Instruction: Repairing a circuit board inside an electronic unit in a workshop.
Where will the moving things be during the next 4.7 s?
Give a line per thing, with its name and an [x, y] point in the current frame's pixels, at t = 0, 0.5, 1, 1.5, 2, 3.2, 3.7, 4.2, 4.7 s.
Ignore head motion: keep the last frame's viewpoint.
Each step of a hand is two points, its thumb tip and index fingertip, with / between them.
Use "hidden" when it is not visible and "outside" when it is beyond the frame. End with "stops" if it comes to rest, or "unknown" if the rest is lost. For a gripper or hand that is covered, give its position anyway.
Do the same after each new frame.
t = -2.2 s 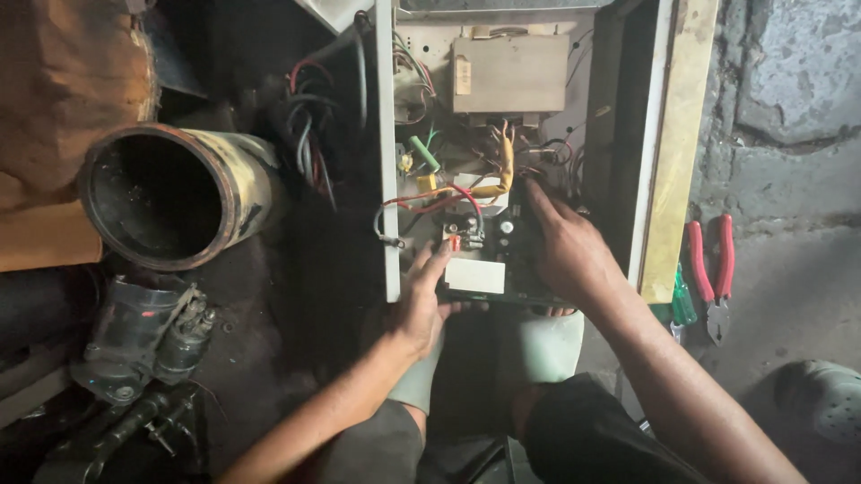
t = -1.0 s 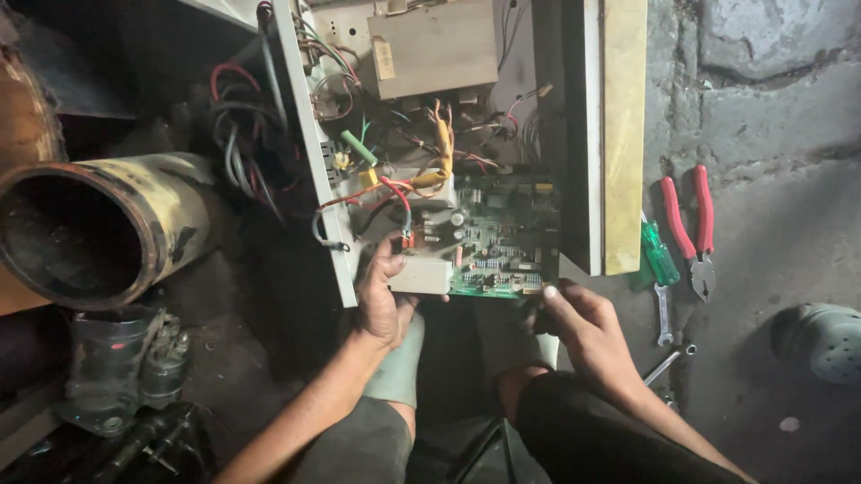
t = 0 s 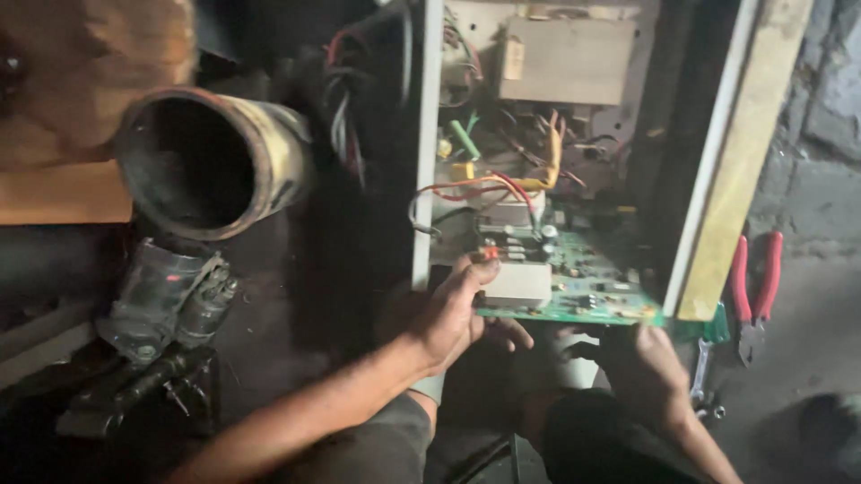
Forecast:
green circuit board: [568, 263] [581, 273] [574, 282] [557, 280] [562, 272] [542, 263] [547, 268] [556, 267] [555, 270]
yellow-sleeved wire bundle: [552, 169] [552, 169] [552, 169] [554, 192] [556, 209] [546, 195] [554, 203] stops
left hand: [490, 263]/[511, 265] [488, 271]/[477, 252] [556, 258]/[554, 228] [567, 211]/[561, 209] [573, 209]/[590, 202] [513, 176]/[462, 77] [500, 175]/[464, 84] [496, 173]/[471, 90] [476, 176]/[473, 95]
right hand: [645, 305]/[598, 296] [600, 302]/[590, 290] [582, 314]/[554, 300] [558, 310]/[529, 303] [570, 310]/[532, 297] [557, 302]/[514, 307] [565, 302]/[523, 300] [573, 301]/[532, 295] [572, 305]/[532, 303]

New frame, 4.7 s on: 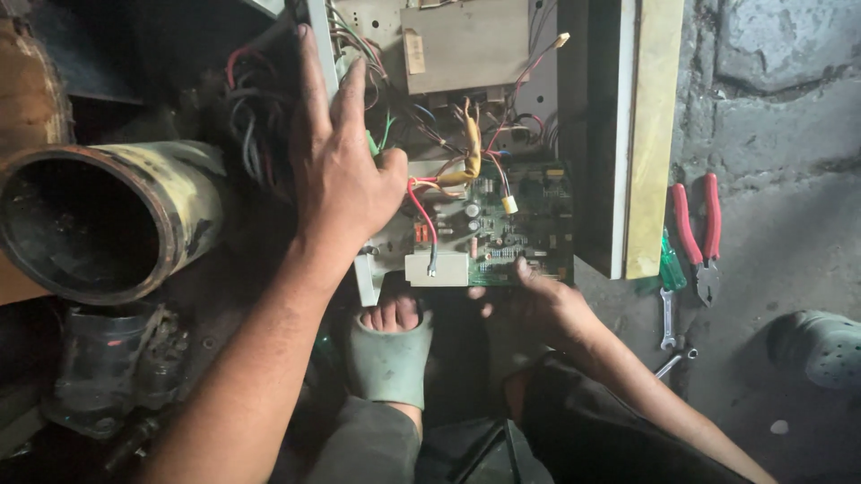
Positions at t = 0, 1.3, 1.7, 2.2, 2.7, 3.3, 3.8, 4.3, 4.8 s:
red-handled pliers: [702, 247] [702, 247] [702, 247] [693, 240] [701, 286] [661, 306] [684, 332] [561, 261] [557, 297]
yellow-sleeved wire bundle: [472, 161] [472, 161] [472, 161] [478, 214] [472, 175] [474, 175] [466, 165] [482, 160] [475, 132]
left hand: [384, 150]/[352, 61] [396, 147]/[358, 55] [431, 129]/[446, 101] [502, 231]/[474, 196] [482, 191]/[484, 136] [519, 183]/[485, 173] [488, 172]/[489, 153] [493, 178]/[494, 155] [485, 174]/[485, 154]
right hand: [522, 261]/[485, 265] [553, 304]/[544, 310] [716, 255]/[702, 277] [657, 242]/[701, 207] [642, 327]/[641, 313] [619, 324]/[667, 317] [684, 389]/[640, 336] [569, 301]/[547, 302] [534, 358]/[527, 329]

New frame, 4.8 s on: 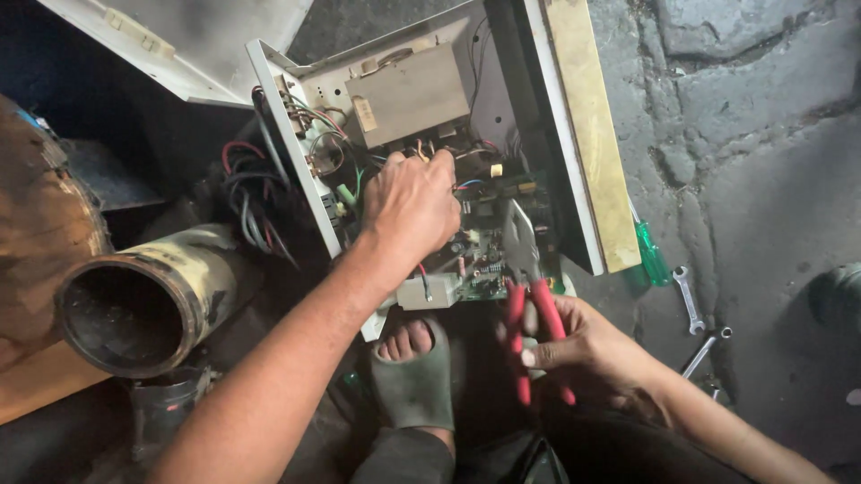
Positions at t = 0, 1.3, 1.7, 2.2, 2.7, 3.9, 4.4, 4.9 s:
red-handled pliers: [529, 293] [517, 253] [512, 248] [495, 236] [484, 238] [538, 278] [538, 253] [544, 263]
yellow-sleeved wire bundle: [428, 164] [443, 194] [442, 189] [440, 189] [439, 191] [438, 198] stops
left hand: [443, 197]/[439, 180] [449, 207]/[457, 147] [447, 202]/[443, 140] [445, 199]/[444, 142] [442, 194]/[439, 140] stops
right hand: [521, 355]/[516, 330] [541, 312]/[480, 269] [515, 306]/[471, 273] [488, 294]/[464, 275] [477, 301]/[454, 267] [518, 336]/[485, 305] [500, 296]/[488, 285] [509, 306]/[489, 285]

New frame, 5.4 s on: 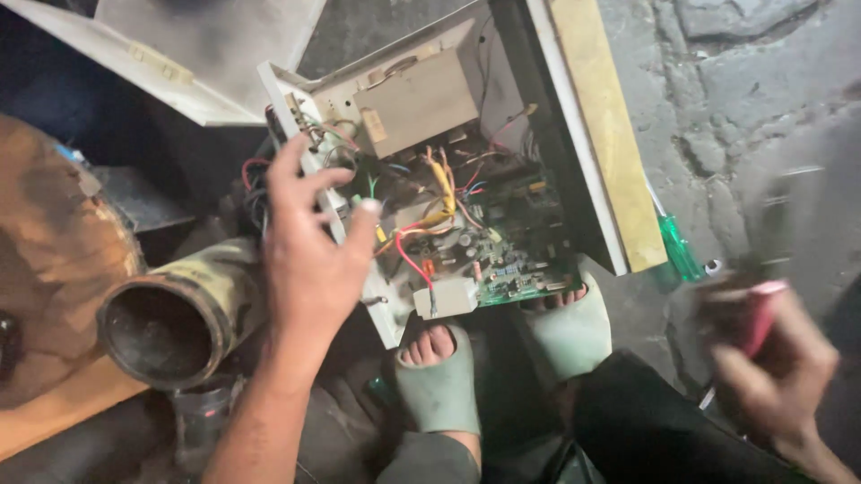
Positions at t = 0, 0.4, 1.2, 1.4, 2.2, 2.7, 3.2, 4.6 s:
green circuit board: [492, 247] [492, 247] [517, 251] [531, 270] [495, 257] [529, 358] [551, 396] hidden
red-handled pliers: [767, 289] [708, 257] [636, 256] [636, 256] [636, 256] [636, 256] [636, 256] hidden
left hand: [383, 218]/[312, 138] [339, 229]/[278, 199] [437, 244]/[431, 223] [436, 256]/[434, 226] [435, 353]/[449, 280] [439, 353]/[451, 334] [435, 435]/[450, 394] unknown
right hand: [704, 357]/[703, 299] [709, 307]/[734, 295] [526, 289]/[520, 310] [540, 308]/[539, 319] [458, 323]/[455, 309] [560, 367]/[557, 298] [576, 387]/[559, 351] unknown

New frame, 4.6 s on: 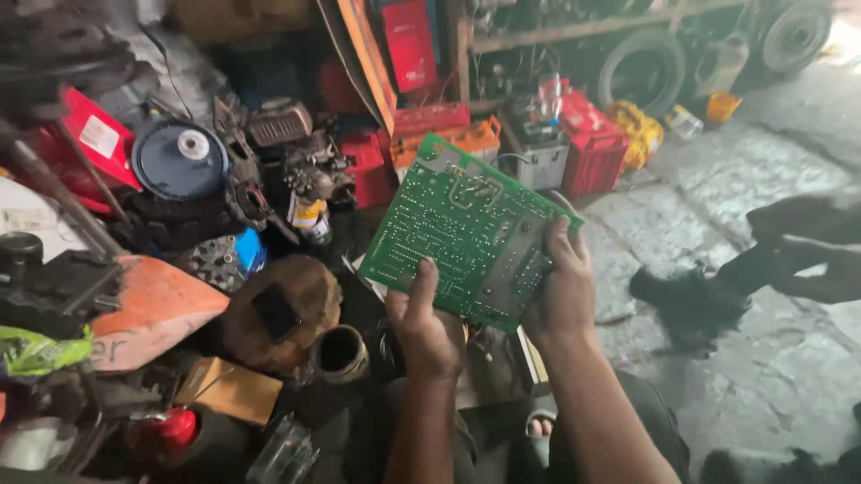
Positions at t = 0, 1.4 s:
green circuit board: [471, 234] [437, 235]
right hand: [566, 214]/[551, 189] [431, 298]/[445, 216]

